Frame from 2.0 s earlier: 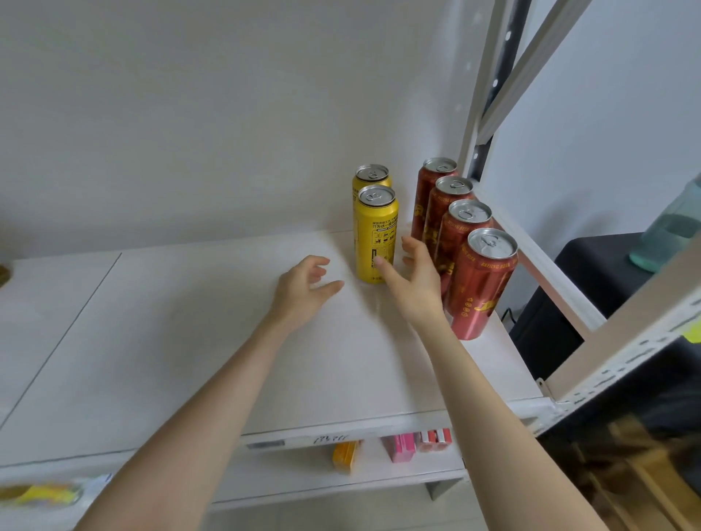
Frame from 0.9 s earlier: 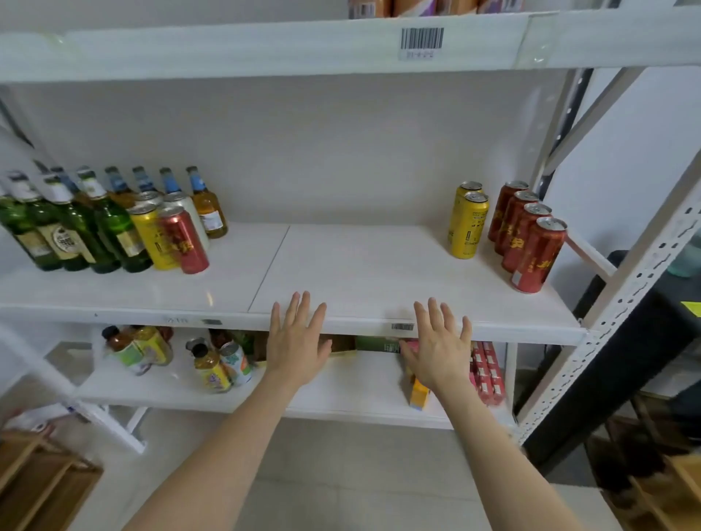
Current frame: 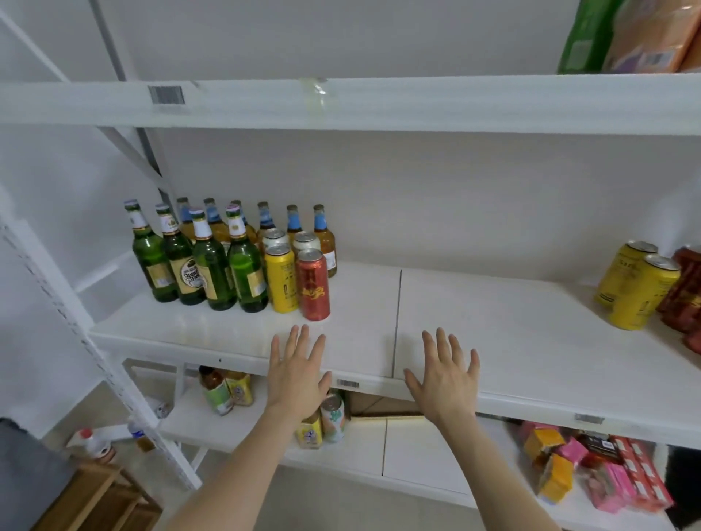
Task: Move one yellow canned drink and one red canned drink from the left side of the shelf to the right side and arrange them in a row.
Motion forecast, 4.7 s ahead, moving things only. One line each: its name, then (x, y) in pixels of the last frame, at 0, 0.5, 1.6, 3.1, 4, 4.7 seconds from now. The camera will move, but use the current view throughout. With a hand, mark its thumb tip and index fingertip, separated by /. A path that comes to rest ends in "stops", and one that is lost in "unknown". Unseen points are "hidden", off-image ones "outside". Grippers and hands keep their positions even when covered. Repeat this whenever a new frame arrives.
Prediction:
yellow drink can: (282, 279) (282, 279) (288, 279) (247, 334) (405, 391) (611, 371)
red drink can: (313, 285) (313, 285) (316, 283) (318, 350) (501, 415) outside
left hand: (331, 363)/(321, 327) (265, 330)/(259, 297) (299, 300)/(287, 285) (254, 344)/(264, 334) (419, 412)/(408, 378) (636, 392)/(592, 362)
right hand: (406, 363)/(429, 328) (321, 327)/(348, 299) (305, 287)/(318, 270) (313, 320)/(325, 328) (499, 378)/(498, 379) outside

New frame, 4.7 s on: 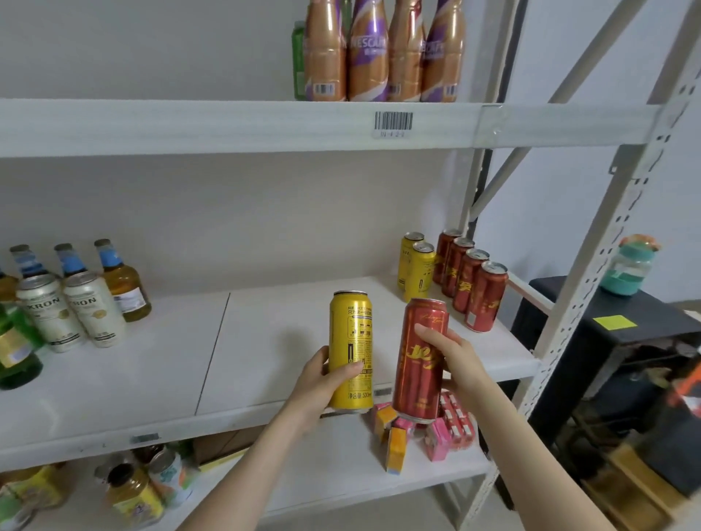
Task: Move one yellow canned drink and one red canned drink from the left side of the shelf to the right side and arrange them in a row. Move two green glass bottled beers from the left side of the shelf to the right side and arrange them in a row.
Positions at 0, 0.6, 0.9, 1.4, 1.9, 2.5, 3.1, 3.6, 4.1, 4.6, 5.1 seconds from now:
yellow drink can: (350, 351) (455, 319) (454, 311) (437, 306) (434, 302) (431, 297) (424, 289) stops
red drink can: (421, 360) (523, 327) (519, 319) (506, 317) (504, 316) (495, 318) stops
left hand: (364, 365)/(353, 346) (480, 333)/(447, 320) (474, 330)/(454, 311) (456, 328)/(432, 302) (449, 325)/(431, 299) (443, 322)/(422, 303) (436, 311)/(416, 293) (434, 313)/(417, 296) (412, 327)/(396, 311) (396, 373)/(381, 338) (314, 416)/(302, 371)
right hand: (413, 329)/(416, 329) (520, 304)/(517, 300) (518, 304)/(516, 293) (500, 314)/(506, 296) (502, 320)/(503, 298) (498, 333)/(504, 311) (500, 332)/(504, 311) (497, 335)/(504, 313) (501, 339)/(519, 314) (493, 363)/(507, 323) (409, 400)/(429, 356)

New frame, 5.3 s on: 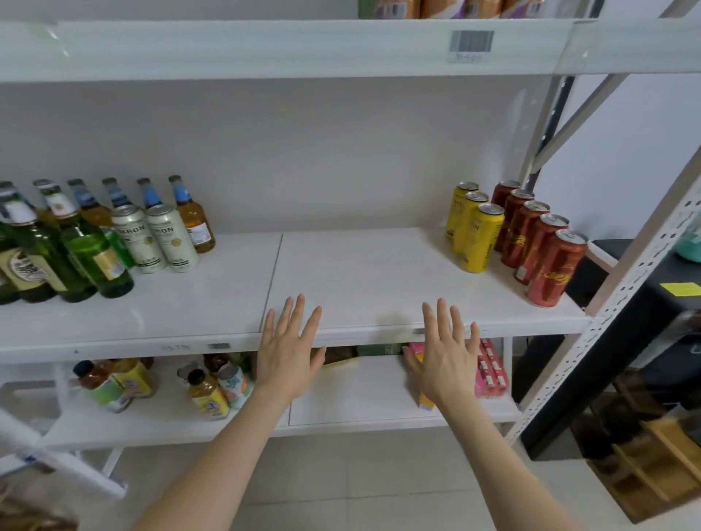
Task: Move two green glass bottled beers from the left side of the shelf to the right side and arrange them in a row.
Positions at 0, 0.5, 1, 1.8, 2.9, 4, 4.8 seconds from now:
green glass beer bottle: (93, 249) (93, 249) (93, 249) (93, 249) (89, 258) (52, 323) (195, 311)
green glass beer bottle: (50, 254) (50, 254) (50, 254) (50, 254) (49, 264) outside (55, 309)
left hand: (324, 345)/(317, 304) (219, 333)/(214, 295) (83, 334)/(85, 298) (54, 287)/(40, 258) (59, 286)/(63, 269) outside (57, 327)/(95, 312)
right hand: (405, 344)/(429, 305) (295, 335)/(321, 301) (156, 327)/(187, 294) (81, 264)/(112, 234) (81, 250)/(104, 241) (46, 292)/(84, 298) (196, 277)/(215, 281)

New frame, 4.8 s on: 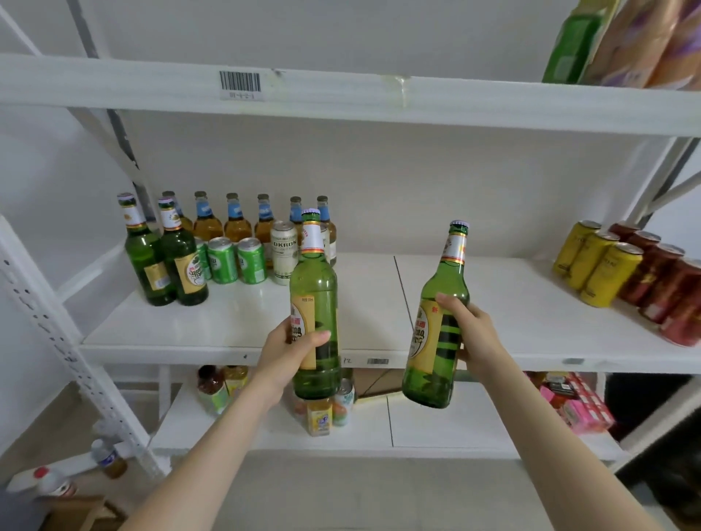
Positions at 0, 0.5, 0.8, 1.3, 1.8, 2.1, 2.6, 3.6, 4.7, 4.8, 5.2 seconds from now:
green glass beer bottle: (437, 327) (541, 322) (572, 297) (608, 272) (569, 255) (562, 245) (548, 240) (547, 234) stops
green glass beer bottle: (314, 316) (430, 307) (483, 281) (548, 269) (528, 252) (519, 249) (522, 255) (528, 259) (566, 261) (565, 260) (562, 256)
left hand: (330, 334)/(324, 321) (445, 319)/(428, 310) (497, 295)/(481, 287) (564, 280)/(541, 273) (541, 268)/(520, 258) (532, 268)/(512, 255) (532, 277)/(517, 258) (526, 293)/(509, 276) (556, 295)/(542, 277) (554, 293)/(541, 276) (550, 289)/(537, 271)
right hand: (434, 296)/(435, 301) (538, 292)/(536, 296) (570, 272)/(567, 274) (602, 254)/(600, 253) (562, 246)/(562, 241) (554, 238)/(557, 233) (540, 236)/(547, 228) (535, 270)/(533, 258) (573, 268)/(569, 261) (572, 266)/(567, 260) (568, 262)/(564, 255)

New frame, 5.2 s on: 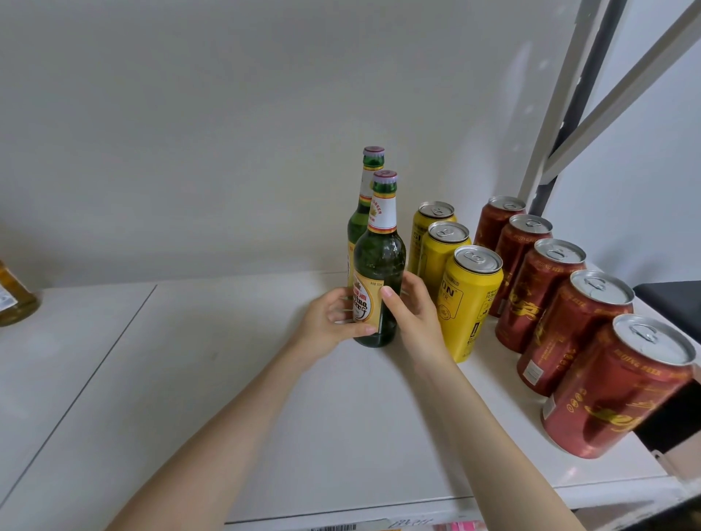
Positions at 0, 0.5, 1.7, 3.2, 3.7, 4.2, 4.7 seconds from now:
left hand: (371, 332)/(361, 297) (370, 330)/(360, 295) (232, 530)/(227, 451) outside outside outside outside
right hand: (379, 287)/(388, 270) (378, 284)/(386, 267) (355, 520)/(392, 424) outside outside outside outside

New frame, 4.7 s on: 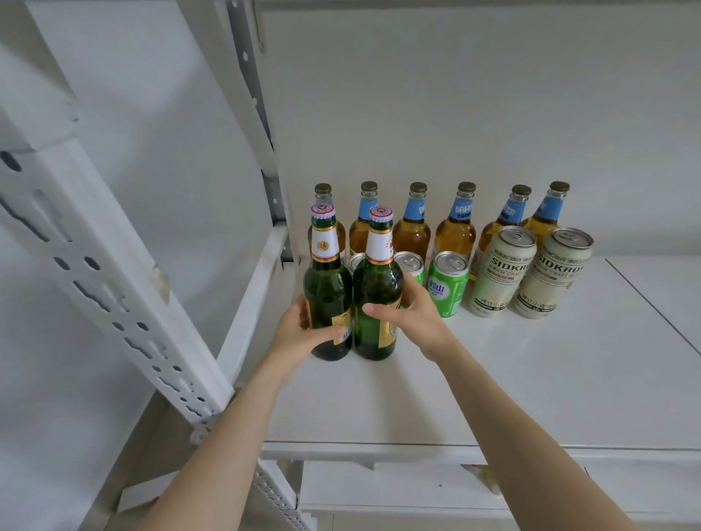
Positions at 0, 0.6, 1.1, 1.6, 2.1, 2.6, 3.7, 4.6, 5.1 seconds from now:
green glass beer bottle: (378, 294) (406, 340) (504, 450) outside outside outside outside outside outside
green glass beer bottle: (328, 293) (328, 336) (345, 463) outside outside outside outside outside outside
left hand: (349, 329)/(328, 293) (351, 366)/(328, 327) (378, 486)/(348, 428) outside/(496, 487) outside outside outside outside outside
right hand: (362, 308)/(376, 272) (396, 325)/(404, 310) (504, 410)/(490, 400) outside/(686, 465) outside outside outside outside outside

